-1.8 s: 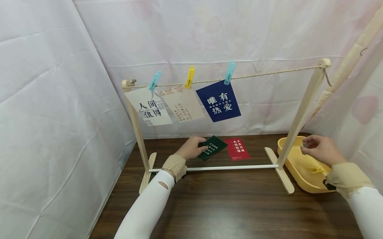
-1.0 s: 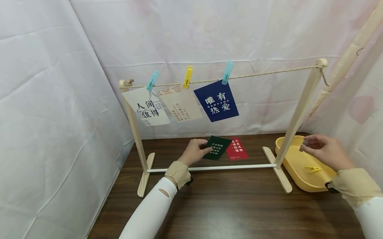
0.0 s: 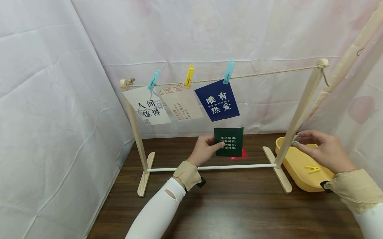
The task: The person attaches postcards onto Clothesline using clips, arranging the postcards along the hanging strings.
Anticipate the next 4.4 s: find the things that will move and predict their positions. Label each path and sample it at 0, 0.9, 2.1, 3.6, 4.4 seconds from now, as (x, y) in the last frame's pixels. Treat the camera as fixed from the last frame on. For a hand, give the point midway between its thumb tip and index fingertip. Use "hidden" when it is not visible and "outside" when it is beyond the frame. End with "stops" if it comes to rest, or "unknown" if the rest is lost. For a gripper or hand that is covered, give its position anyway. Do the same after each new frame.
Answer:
dark green postcard: (229, 142) (240, 126) (249, 107) (254, 97) (252, 97)
gray clothespin: (296, 141) (291, 135) (293, 126) (287, 90) (279, 74)
left hand: (226, 142) (236, 128) (245, 110) (249, 99) (247, 98)
right hand: (298, 143) (295, 139) (298, 129) (291, 89) (286, 70)

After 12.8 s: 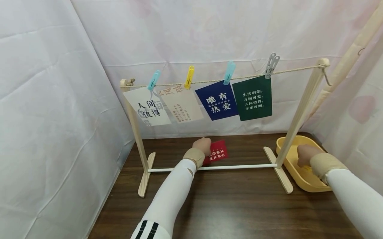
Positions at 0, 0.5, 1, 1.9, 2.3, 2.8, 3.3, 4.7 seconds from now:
red postcard: (216, 152) (222, 152) (227, 150) (236, 150) (236, 149) (236, 148) (243, 147) (259, 136)
yellow clothespin: hidden hidden (306, 157) (305, 140) (303, 137) (305, 135) (306, 134) (310, 123)
left hand: (209, 151) (218, 151) (223, 149) (230, 151) (231, 151) (233, 146) (240, 147) (254, 134)

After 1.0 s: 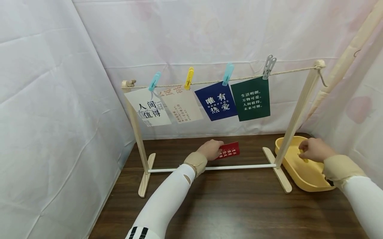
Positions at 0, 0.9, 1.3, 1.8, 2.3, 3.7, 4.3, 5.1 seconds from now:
red postcard: (227, 151) (236, 150) (235, 149) (235, 148) (242, 147) (258, 136) (260, 126) (266, 120)
yellow clothespin: (304, 157) (303, 140) (301, 137) (303, 135) (303, 134) (307, 123) (308, 115) (313, 99)
left hand: (222, 149) (230, 151) (230, 151) (232, 147) (239, 147) (252, 134) (254, 124) (259, 119)
right hand: (302, 154) (302, 143) (300, 140) (304, 138) (306, 136) (312, 125) (312, 116) (318, 97)

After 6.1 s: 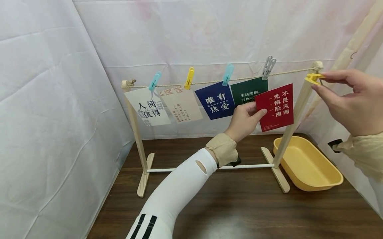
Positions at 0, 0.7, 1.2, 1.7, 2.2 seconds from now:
red postcard: (275, 108) (282, 102) (286, 98) (288, 97) hidden
yellow clothespin: (314, 79) (317, 66) (317, 62) (313, 62) hidden
left hand: (267, 107) (273, 101) (277, 97) (279, 94) unknown
right hand: (321, 77) (322, 62) (327, 51) (322, 49) unknown

